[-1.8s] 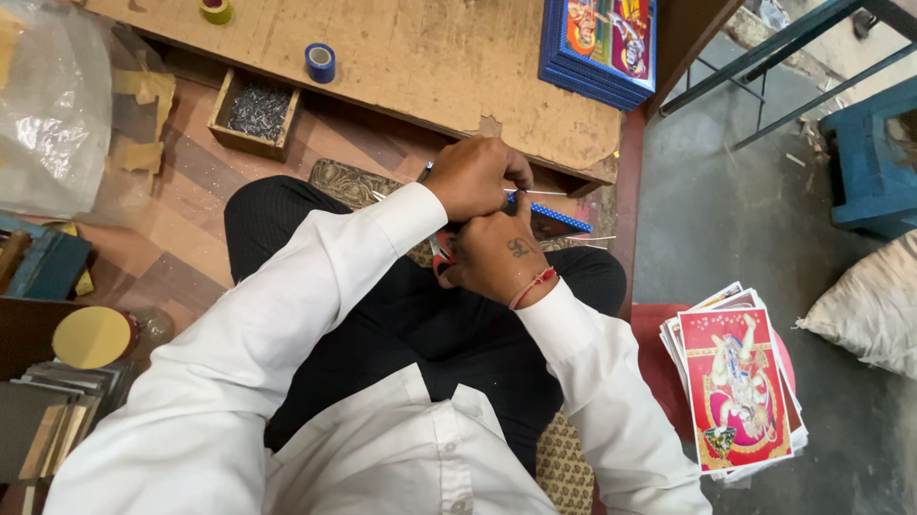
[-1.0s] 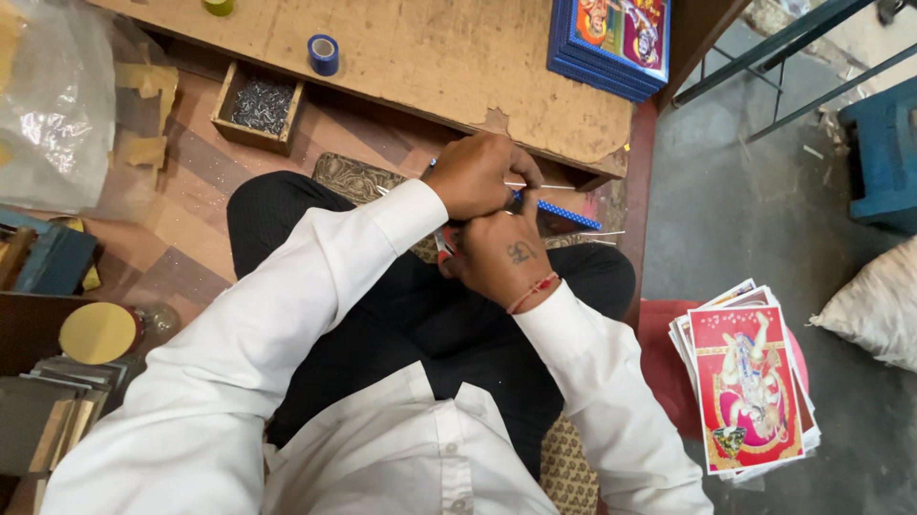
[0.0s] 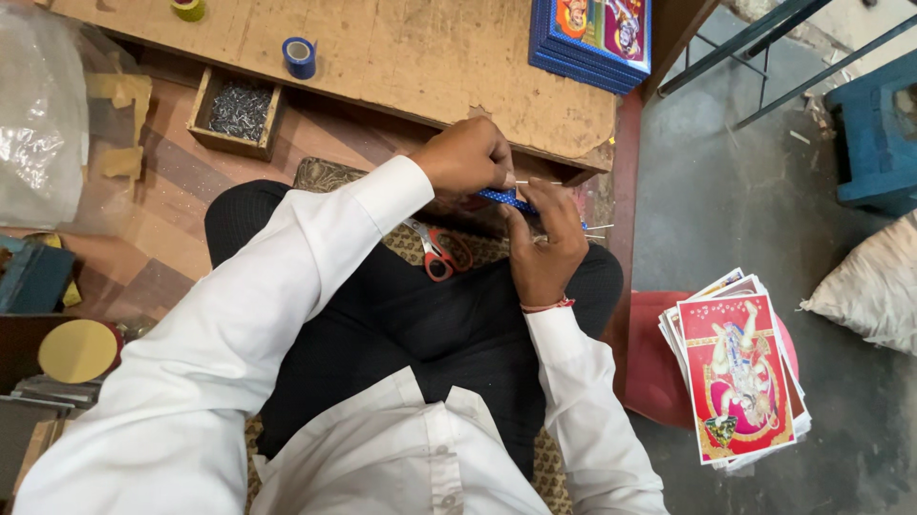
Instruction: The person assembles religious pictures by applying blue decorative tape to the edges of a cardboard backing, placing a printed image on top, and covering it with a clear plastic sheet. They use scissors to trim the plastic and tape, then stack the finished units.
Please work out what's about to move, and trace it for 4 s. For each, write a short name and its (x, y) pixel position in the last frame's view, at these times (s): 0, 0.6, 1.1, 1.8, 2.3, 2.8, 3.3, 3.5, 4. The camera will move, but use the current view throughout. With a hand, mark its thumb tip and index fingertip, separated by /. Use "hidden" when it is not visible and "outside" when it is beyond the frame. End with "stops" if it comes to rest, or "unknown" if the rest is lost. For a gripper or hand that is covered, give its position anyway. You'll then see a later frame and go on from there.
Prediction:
deity picture with cardboard backing and blue taped edges: (494, 202) (490, 212) (487, 215) (479, 246) (481, 242) (471, 240) (468, 230) (468, 231) (471, 221)
left hand: (510, 183)/(503, 178) (514, 182)/(499, 182) (497, 187)/(485, 183) (502, 230)/(491, 230) (484, 269)/(476, 264) (476, 286)/(464, 271) (456, 270)/(480, 220) (452, 273)/(480, 238) (471, 253)/(476, 238)
right hand: (508, 205)/(526, 187) (511, 216)/(520, 206) (507, 221)/(516, 207) (501, 254)/(517, 248) (489, 278)/(504, 273) (483, 289)/(507, 268) (493, 283)/(486, 263) (493, 281)/(495, 266) (498, 254)/(493, 236)

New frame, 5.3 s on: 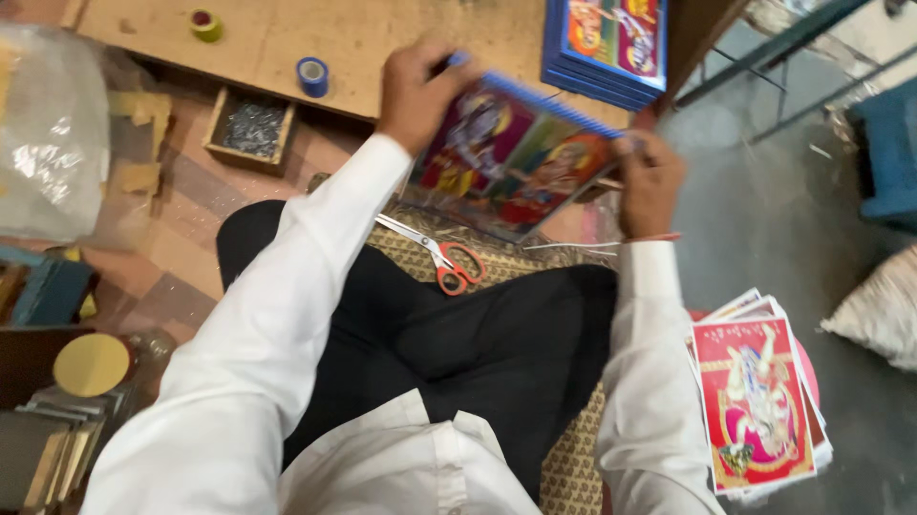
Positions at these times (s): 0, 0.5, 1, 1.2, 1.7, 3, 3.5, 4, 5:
deity picture with cardboard backing and blue taped edges: (509, 154) (459, 108) (451, 95) stops
blue dotted tape roll: (312, 77) (312, 77) (312, 77) (312, 77) (357, 89) (342, 167) (345, 175) (347, 170) (361, 166)
left hand: (472, 67)/(459, 57) (385, 149)/(383, 139) (378, 137)/(375, 143) (356, 121)/(326, 103) (365, 102)/(358, 76) (374, 186)/(356, 178) (362, 171)/(354, 162) (360, 166)/(348, 160) (370, 160)/(359, 158)
right hand: (621, 138)/(617, 140) (553, 153)/(539, 148) (537, 152)/(514, 161) (540, 176)/(519, 178) (486, 198)/(478, 192) (530, 183)/(530, 193) (527, 183)/(533, 189) (530, 185)/(531, 194) (535, 181)/(534, 190)

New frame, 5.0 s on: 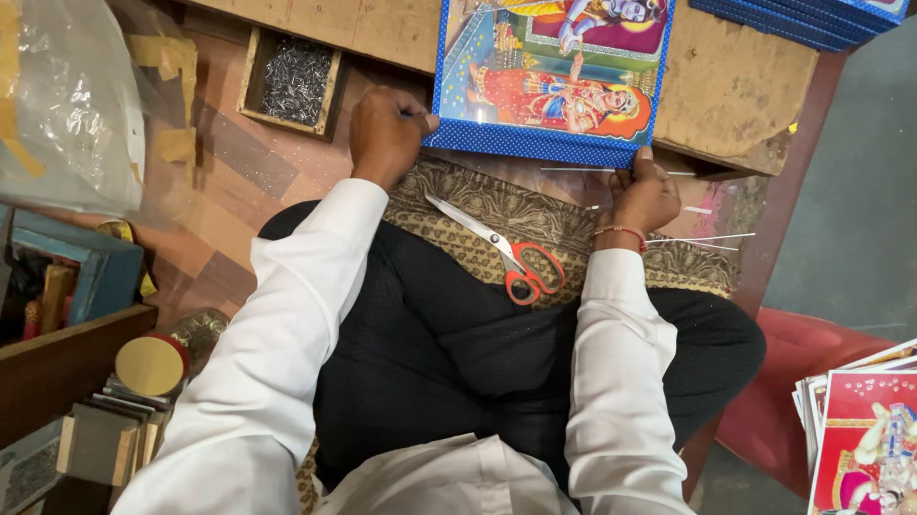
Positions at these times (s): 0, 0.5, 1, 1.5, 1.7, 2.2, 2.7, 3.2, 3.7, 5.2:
deity picture with cardboard backing and blue taped edges: (553, 60) (553, 60) (553, 60) (553, 60) (553, 60) (553, 60) (553, 60) (553, 60) (553, 60) (572, 75)
orange-handled scissors: (499, 242) (499, 242) (499, 242) (499, 242) (499, 242) (499, 242) (503, 240) (477, 255) (457, 203) (498, 246)
blue dotted tape roll: (423, 132) (422, 131) (422, 132) (412, 135) (416, 136) (421, 135) (432, 144) (445, 139) (443, 137) (336, 12)
left hand: (434, 122)/(421, 119) (434, 119)/(423, 121) (434, 122)/(424, 123) (433, 117)/(430, 111) (436, 115)/(439, 113) (442, 119)/(438, 115) (458, 118)/(454, 116) (461, 115)/(461, 107) (457, 108)/(459, 108) (486, 103)/(484, 112)
right hand: (647, 149)/(643, 161) (647, 148)/(643, 159) (647, 145)/(649, 155) (658, 138)/(664, 132) (498, 162)/(515, 116) (580, 184)/(644, 125) (519, 269)/(534, 250) (487, 266)/(473, 272) (464, 221)/(448, 215) (472, 250)/(497, 210)

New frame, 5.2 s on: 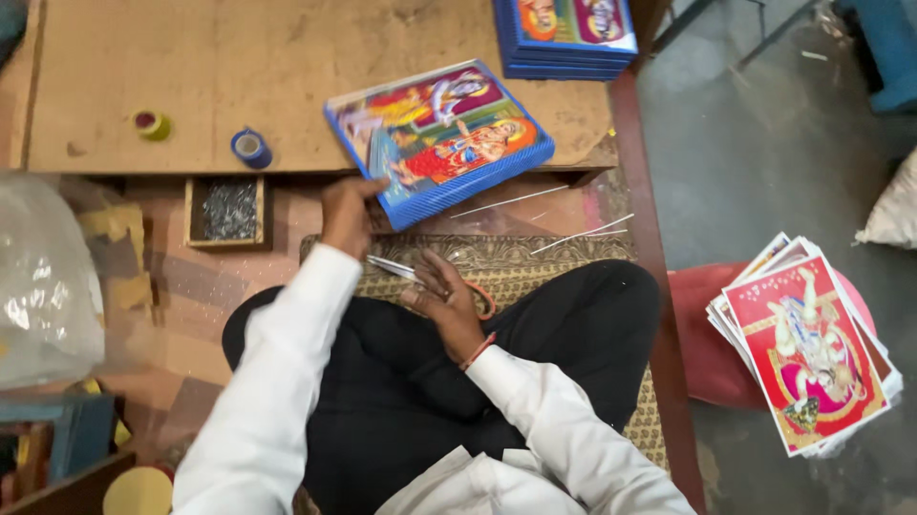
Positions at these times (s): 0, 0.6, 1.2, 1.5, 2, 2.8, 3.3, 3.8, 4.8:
deity picture with cardboard backing and blue taped edges: (437, 140) (482, 151) (440, 186) (437, 190) (438, 195) (426, 200) (435, 211) (424, 207) (445, 192)
left hand: (387, 180)/(388, 187) (415, 160)/(370, 116) (368, 165)/(361, 156) (357, 153)/(353, 162) (357, 159)/(352, 174) (359, 159)/(356, 175) (402, 198)/(417, 182) (407, 190)/(422, 173) (377, 170)/(332, 161)
right hand: (414, 294)/(424, 257) (569, 208)/(573, 190) (532, 167)/(530, 158) (542, 154)/(539, 165) (542, 158)/(546, 168) (449, 160)/(460, 168) (408, 163)/(422, 170) (441, 174)/(437, 159) (516, 159)/(543, 150)

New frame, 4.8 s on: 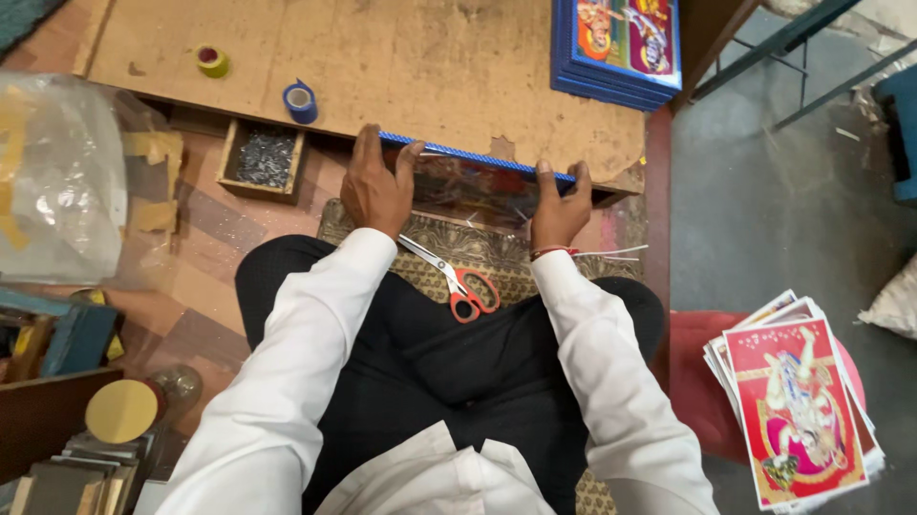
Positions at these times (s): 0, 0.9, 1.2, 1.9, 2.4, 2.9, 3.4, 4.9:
deity picture with cardboard backing and blue taped edges: (473, 183) (468, 185) (468, 188) (452, 167) (450, 134) (461, 122) stops
blue dotted tape roll: (299, 102) (299, 102) (299, 102) (299, 102) (299, 102) (299, 102) (300, 101) (448, 216)
left hand: (415, 145)/(374, 130) (393, 157)/(391, 147) (389, 157)/(380, 143) (379, 72)/(374, 69) (374, 161)/(378, 166) (378, 149)/(365, 156) (305, 110)/(293, 87) (465, 236)/(446, 224)
right hand: (547, 166)/(575, 163) (567, 168)/(559, 169) (558, 176)/(551, 179) (530, 181)/(524, 187) (514, 193)/(508, 199) (537, 182)/(532, 182) (530, 185)/(523, 184) (480, 215)/(479, 213)

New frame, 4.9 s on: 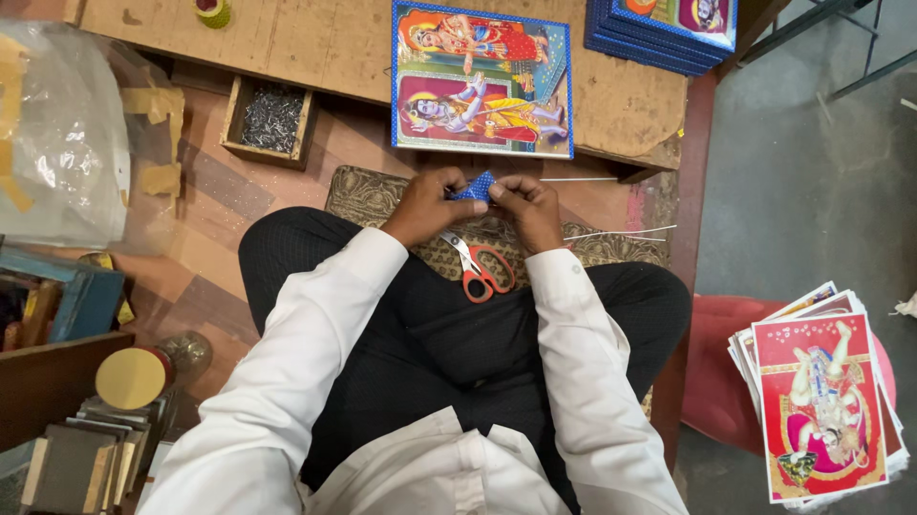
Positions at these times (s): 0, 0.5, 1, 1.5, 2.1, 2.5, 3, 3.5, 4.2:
blue dotted tape roll: (464, 189) (374, 172) (376, 166) (374, 165) (384, 167) (388, 165) (388, 165) (385, 164) (379, 170)
left hand: (481, 210)/(462, 196) (408, 185)/(383, 179) (390, 165)/(379, 155) (393, 159)/(382, 155) (395, 161)/(388, 155) (398, 153)/(388, 152) (398, 152)/(390, 154) (396, 157)/(388, 157) (398, 147)/(383, 148)
right hand: (498, 188)/(498, 186) (562, 167)/(563, 177) (567, 167)/(568, 176) (571, 168)/(571, 175) (575, 164)/(571, 169) (577, 163)/(577, 171) (577, 164)/(576, 171) (575, 164)/(574, 172) (575, 149)/(578, 144)

